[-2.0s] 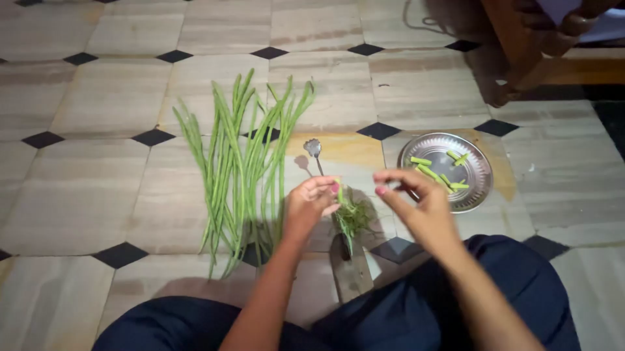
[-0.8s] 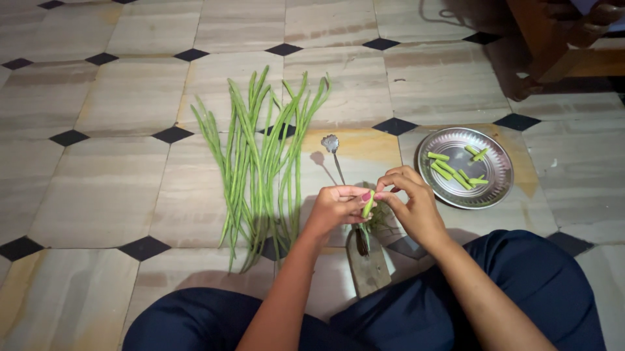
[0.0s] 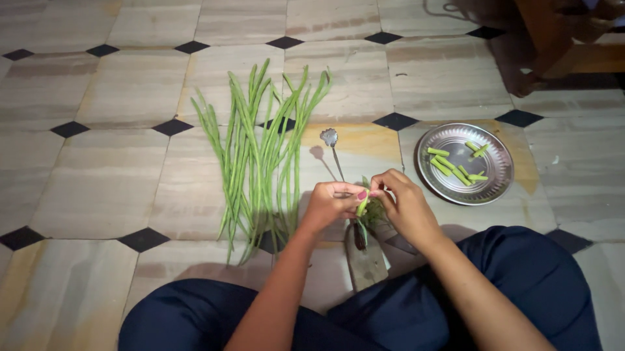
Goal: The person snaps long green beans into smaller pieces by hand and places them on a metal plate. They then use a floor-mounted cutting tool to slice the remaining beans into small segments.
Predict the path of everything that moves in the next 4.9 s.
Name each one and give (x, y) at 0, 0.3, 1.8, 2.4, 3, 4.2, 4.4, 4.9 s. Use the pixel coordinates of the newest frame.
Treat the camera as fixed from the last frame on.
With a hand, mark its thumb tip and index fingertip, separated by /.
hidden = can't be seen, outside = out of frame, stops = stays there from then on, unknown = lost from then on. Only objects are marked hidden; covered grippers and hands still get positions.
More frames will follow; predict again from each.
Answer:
short green bean piece: (362, 205) (364, 203) (357, 187) (364, 194) (364, 203) (330, 174) (339, 178) (362, 193)
left hand: (362, 196)/(364, 193) (362, 195)/(363, 193) (351, 181)/(358, 177) (361, 186)/(366, 185) (361, 196)/(368, 194) (323, 171)/(327, 165) (333, 173)/(339, 167) (359, 188)/(365, 184)

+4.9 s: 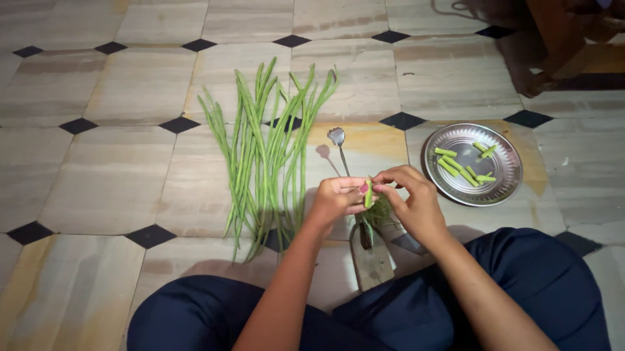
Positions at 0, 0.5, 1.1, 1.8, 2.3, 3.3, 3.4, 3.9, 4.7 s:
short green bean piece: (368, 192) (370, 199) (369, 205) (325, 172) (358, 190) (367, 206) (366, 206) (364, 198) (341, 177)
left hand: (365, 188)/(370, 183) (368, 192)/(374, 188) (367, 197)/(373, 194) (319, 169)/(325, 162) (355, 185)/(363, 178) (367, 196)/(373, 196) (367, 197)/(374, 196) (361, 186)/(370, 186) (334, 171)/(341, 164)
right hand: (379, 189)/(380, 179) (379, 190)/(380, 183) (383, 198)/(376, 188) (380, 195)/(382, 190) (378, 190)/(380, 182) (378, 199)/(372, 185) (382, 198)/(372, 186) (377, 201)/(372, 195) (390, 191)/(388, 185)

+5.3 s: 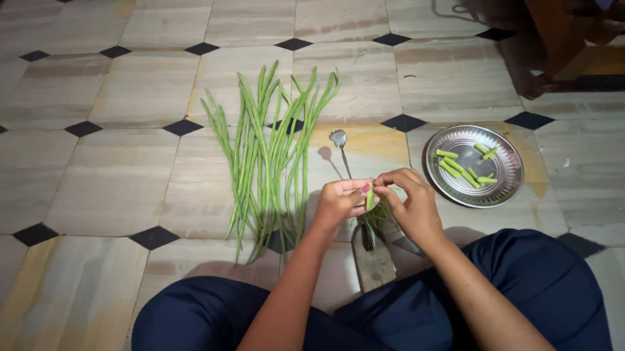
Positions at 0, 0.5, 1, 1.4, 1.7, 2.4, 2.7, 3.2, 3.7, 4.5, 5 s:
short green bean piece: (369, 197) (370, 201) (368, 206) (370, 202) (347, 186) (347, 185) (357, 189) (366, 198) (367, 203) (367, 204) (320, 175)
left hand: (367, 188)/(373, 183) (369, 190)/(375, 188) (370, 196)/(375, 193) (369, 190)/(374, 187) (341, 178)/(346, 172) (341, 177)/(347, 171) (354, 184)/(361, 173) (365, 188)/(370, 184) (369, 192)/(374, 189) (365, 193)/(373, 189) (312, 171)/(315, 163)
right hand: (379, 189)/(382, 182) (378, 192)/(379, 184) (382, 199)/(376, 188) (379, 199)/(375, 190) (370, 207)/(367, 197) (389, 198)/(383, 190) (384, 192)/(383, 185) (376, 192)/(375, 182) (376, 195)/(378, 185) (381, 202)/(375, 193) (381, 214)/(373, 205)

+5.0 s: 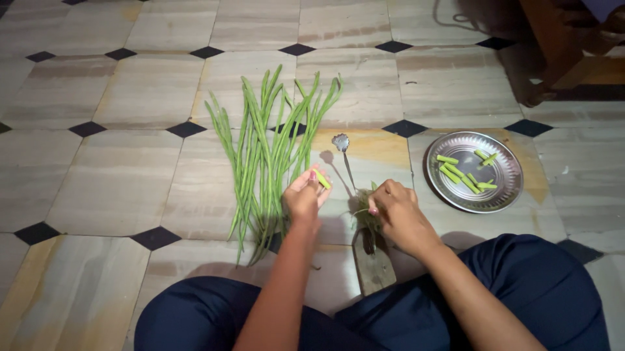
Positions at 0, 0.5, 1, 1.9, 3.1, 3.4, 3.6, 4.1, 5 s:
short green bean piece: (321, 178) (351, 190) (369, 203) (369, 211) (348, 183) (362, 195) (369, 199) (370, 204) (371, 204)
left hand: (314, 174)/(317, 167) (348, 185)/(350, 175) (366, 197)/(368, 192) (367, 203)/(372, 198) (343, 179)/(348, 169) (361, 188)/(368, 183) (368, 193)/(372, 189) (369, 197)/(375, 193) (370, 195)/(376, 195)
right hand: (382, 217)/(375, 209) (382, 199)/(383, 192) (379, 195)/(379, 188) (376, 200)/(375, 198) (388, 195)/(382, 189) (379, 193)/(382, 186) (378, 193)/(381, 188) (379, 195)/(380, 190) (380, 199)/(378, 193)

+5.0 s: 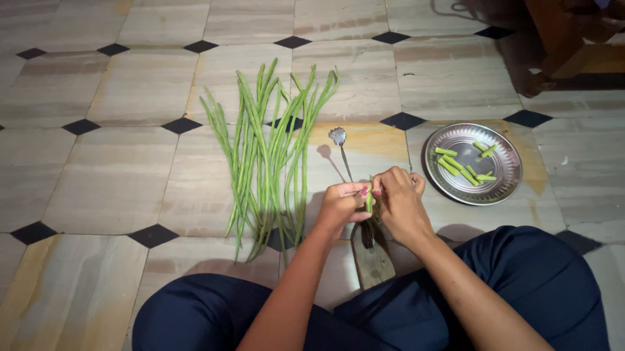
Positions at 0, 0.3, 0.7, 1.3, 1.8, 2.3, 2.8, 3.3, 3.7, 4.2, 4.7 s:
short green bean piece: (369, 199) (363, 195) (343, 183) (346, 178) (363, 191) (354, 184) (349, 180) (368, 193) (368, 196) (367, 200) (346, 185)
left hand: (368, 190)/(374, 190) (359, 186)/(366, 183) (336, 174)/(343, 171) (340, 173)/(347, 165) (360, 183)/(368, 177) (349, 177)/(356, 171) (344, 173)/(350, 165) (367, 184)/(372, 181) (368, 185)/(371, 182) (367, 189)/(373, 189) (338, 177)/(345, 171)
right hand: (378, 194)/(375, 188) (377, 198)/(374, 193) (376, 205)/(368, 199) (376, 190)/(378, 184) (375, 186)/(377, 177) (377, 196)/(371, 189) (379, 187)/(381, 181) (376, 186)/(379, 179) (375, 188)/(379, 182) (375, 193)/(374, 187) (374, 204)/(365, 196)

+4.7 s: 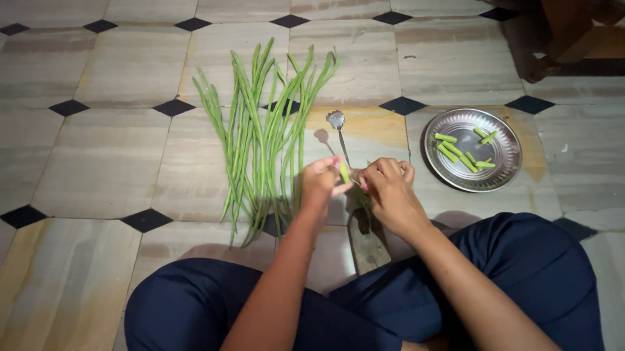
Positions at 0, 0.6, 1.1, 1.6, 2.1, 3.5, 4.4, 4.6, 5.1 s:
short green bean piece: (344, 172) (344, 162) (365, 179) (368, 183) (366, 183) (358, 172) (355, 171) (356, 172) (358, 176)
left hand: (336, 164)/(343, 157) (339, 154)/(345, 148) (363, 171)/(368, 168) (366, 175)/(371, 171) (366, 175)/(372, 171) (351, 167)/(354, 161) (350, 164)/(353, 161) (351, 165)/(354, 162) (357, 174)/(356, 167)
right hand: (373, 191)/(363, 182) (374, 175)/(374, 168) (370, 174)/(374, 165) (375, 174)/(377, 168) (375, 179)/(374, 171) (369, 184)/(370, 179) (364, 183)/(366, 179) (364, 184)/(368, 181) (362, 192)/(366, 184)

